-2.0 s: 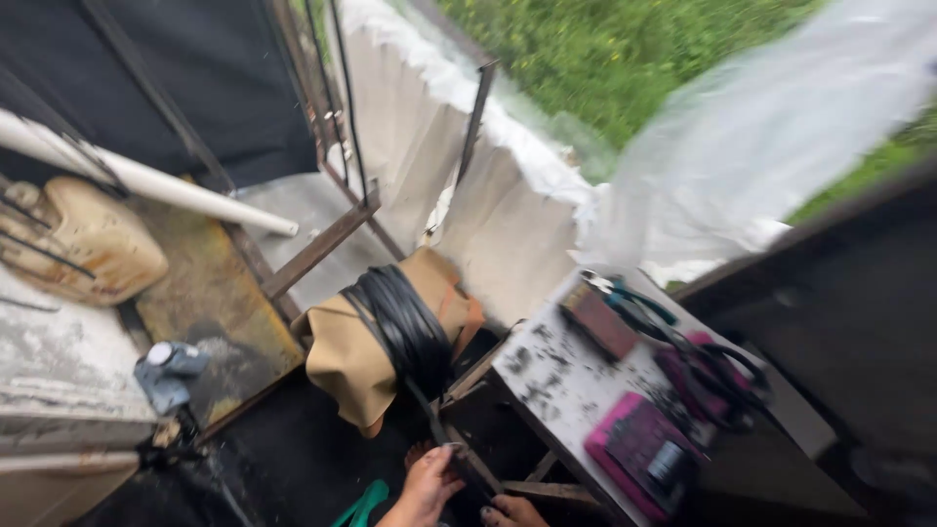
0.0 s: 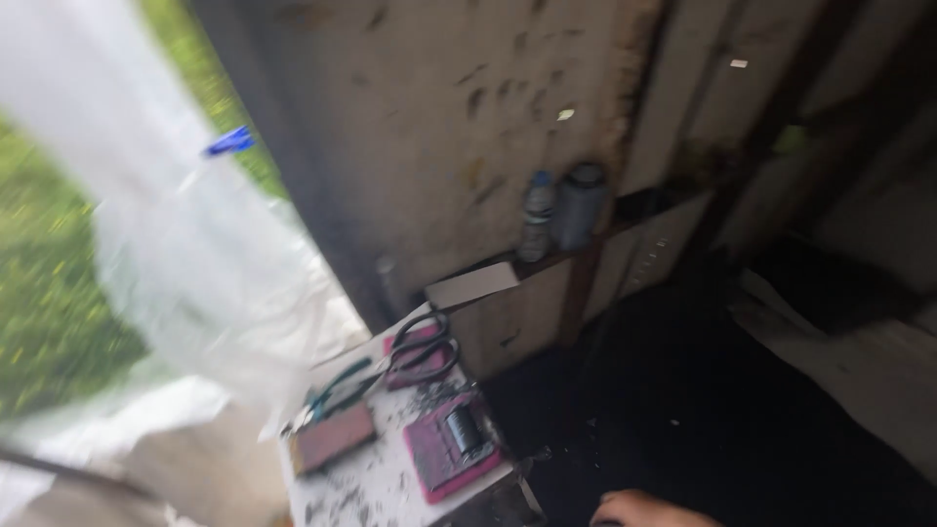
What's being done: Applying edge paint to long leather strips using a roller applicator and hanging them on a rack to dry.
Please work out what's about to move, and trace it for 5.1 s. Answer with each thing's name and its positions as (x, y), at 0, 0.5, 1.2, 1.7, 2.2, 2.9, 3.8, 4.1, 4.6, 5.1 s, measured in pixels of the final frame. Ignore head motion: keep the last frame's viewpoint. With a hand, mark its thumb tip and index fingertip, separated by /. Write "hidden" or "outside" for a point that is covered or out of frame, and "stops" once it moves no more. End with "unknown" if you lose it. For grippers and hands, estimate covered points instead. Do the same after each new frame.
long black leather strip: hidden hidden (531, 512) (407, 464) (418, 435) (398, 450) (466, 417) (485, 405) (511, 394) (495, 405)

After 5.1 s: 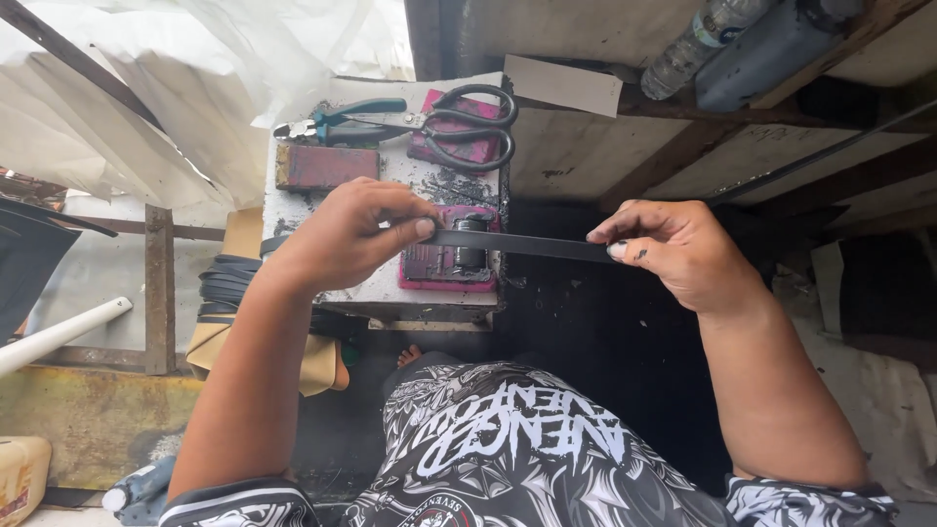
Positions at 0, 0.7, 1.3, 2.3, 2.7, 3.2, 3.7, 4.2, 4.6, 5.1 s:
long black leather strip: (520, 244) (448, 240) (419, 240) (537, 253) (517, 255) (419, 242) (442, 246) (518, 249) (531, 258) (495, 257)
left hand: (433, 217)/(442, 223) (405, 244)/(417, 227) (354, 238)/(358, 236) (471, 243)/(472, 240) (482, 240)/(485, 237) (348, 243)/(352, 230) (366, 243)/(370, 241) (439, 247)/(445, 245) (466, 242)/(466, 240) (462, 245)/(469, 235)
right hand: (614, 249)/(600, 236) (508, 235)/(491, 232) (506, 238)/(484, 242) (620, 254)/(605, 252) (569, 255)/(546, 249) (526, 245)/(499, 242) (540, 249)/(516, 249) (619, 256)/(593, 254) (631, 267)/(612, 264) (549, 257)/(525, 247)

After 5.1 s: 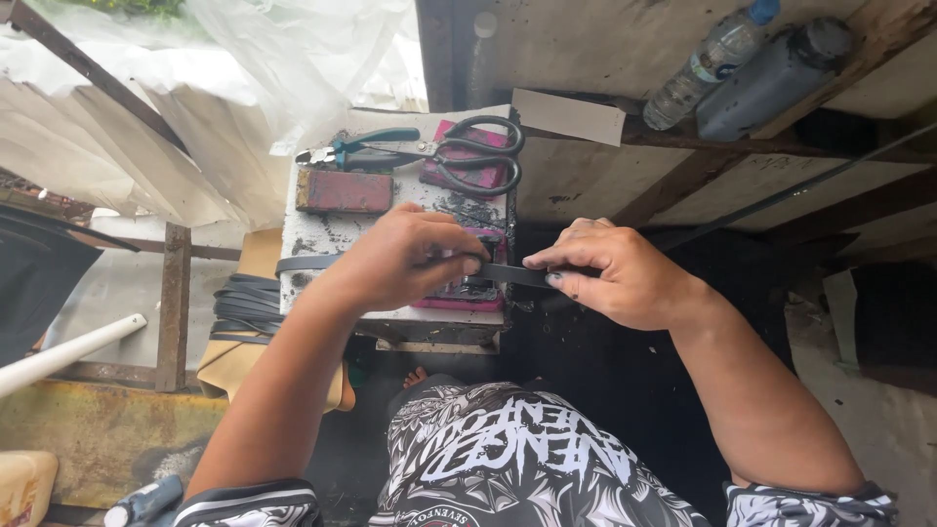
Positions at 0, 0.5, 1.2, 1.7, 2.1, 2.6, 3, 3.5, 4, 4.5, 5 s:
long black leather strip: (507, 274) (413, 262) (507, 269) (550, 270) (538, 272) (440, 266) (431, 262) (508, 268) (552, 275) (540, 270) (482, 227)
left hand: (475, 262)/(481, 252) (337, 264)/(338, 251) (424, 264)/(428, 262) (473, 261)/(475, 259) (483, 258)/(485, 253) (365, 265)/(369, 247) (357, 259)/(362, 254) (434, 264)/(434, 263) (478, 262)/(481, 259) (491, 252)/(492, 250) (427, 231)/(428, 212)
right hand: (558, 275)/(535, 265) (516, 269)/(492, 262) (613, 277)/(589, 275) (654, 285)/(637, 281) (626, 283)/(599, 276) (543, 271)/(522, 266) (528, 268)/(502, 265) (610, 274)/(582, 271) (647, 281)/(628, 273) (630, 276)/(596, 268) (563, 238)/(542, 225)

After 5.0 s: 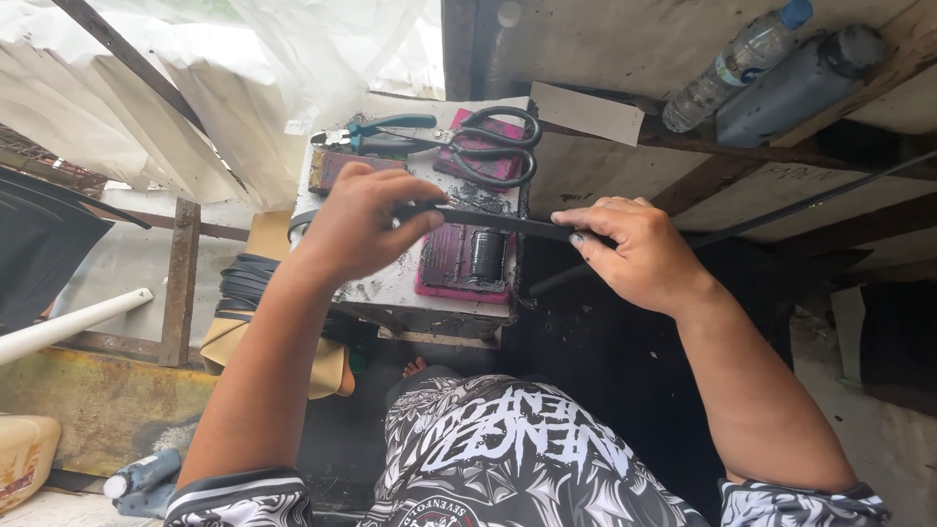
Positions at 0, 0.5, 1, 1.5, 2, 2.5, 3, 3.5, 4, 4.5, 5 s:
long black leather strip: (498, 221) (498, 215) (499, 217) (498, 216) (499, 212) (504, 219) (535, 230) (560, 241) (579, 267) (573, 292) (548, 287)
left hand: (444, 221)/(446, 203) (449, 208)/(450, 197) (447, 210)/(449, 200) (446, 208)/(449, 199) (445, 202)/(448, 192) (456, 202)/(463, 190) (532, 208)/(525, 217) (538, 212)/(530, 225) (563, 249)/(551, 256) (565, 273)/(539, 281) (524, 271)/(509, 274)
right hand: (579, 237)/(559, 221) (573, 231)/(555, 222) (571, 231)/(555, 222) (570, 232)/(555, 225) (573, 228)/(558, 223) (581, 230)/(560, 225) (587, 267)/(546, 236) (615, 275)/(581, 224) (627, 279)/(615, 230) outside outside

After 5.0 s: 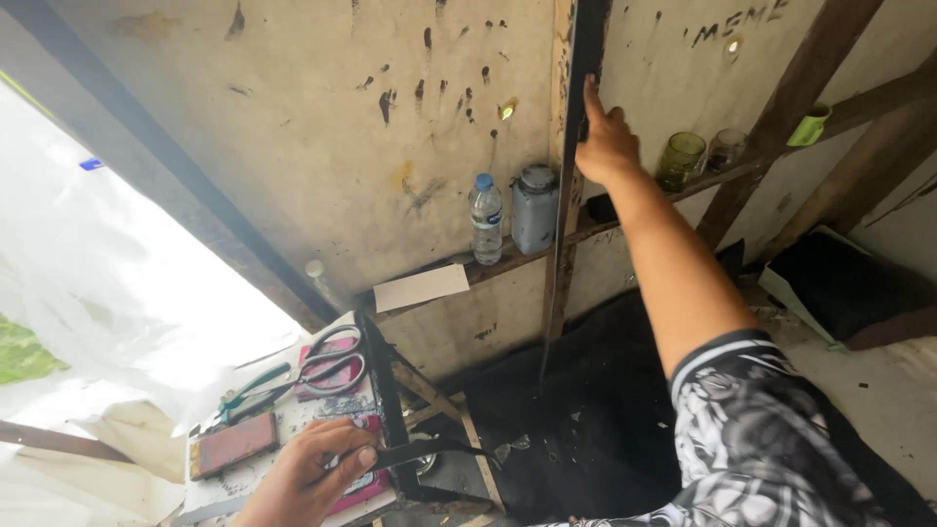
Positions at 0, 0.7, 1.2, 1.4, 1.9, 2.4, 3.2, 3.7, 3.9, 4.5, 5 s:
long black leather strip: (410, 449) (391, 444) (315, 462) (308, 465) (306, 470) (378, 441) (411, 425) (380, 440) (350, 455) (312, 468) (374, 442)
left hand: (376, 450)/(376, 457) (369, 433)/(383, 429) (248, 488)/(252, 466) (248, 494)/(245, 481) (244, 500)/(243, 494) (314, 472)/(314, 466) (343, 445)/(345, 437) (351, 442)/(353, 433) (311, 474)/(314, 452) (254, 496)/(254, 490) (314, 471)/(315, 469)
right hand: (584, 144)/(589, 85) (416, 430)/(393, 426) (392, 431)/(378, 433) (385, 433)/(370, 436) (382, 436)/(360, 443) (453, 411)/(436, 418) (491, 390)/(476, 392) (418, 418)/(395, 424) (408, 427)/(388, 434) (390, 430)/(366, 438) (449, 408)/(428, 417)

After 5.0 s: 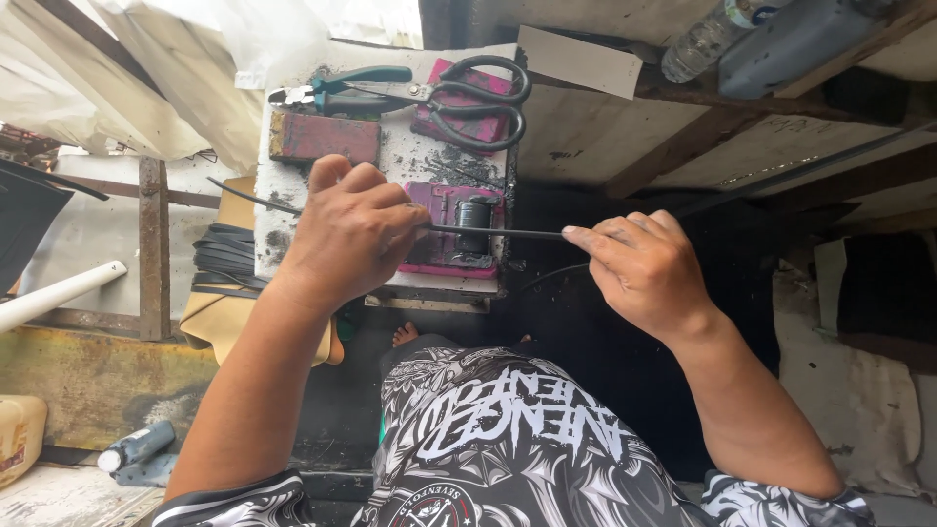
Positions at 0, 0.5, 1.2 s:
long black leather strip: (495, 231) (547, 239) (538, 237)
left hand: (412, 225)/(419, 225) (468, 229)/(473, 227) (492, 216)/(497, 208)
right hand: (596, 241)/(568, 238) (643, 254)/(623, 247) (606, 243)/(573, 233)

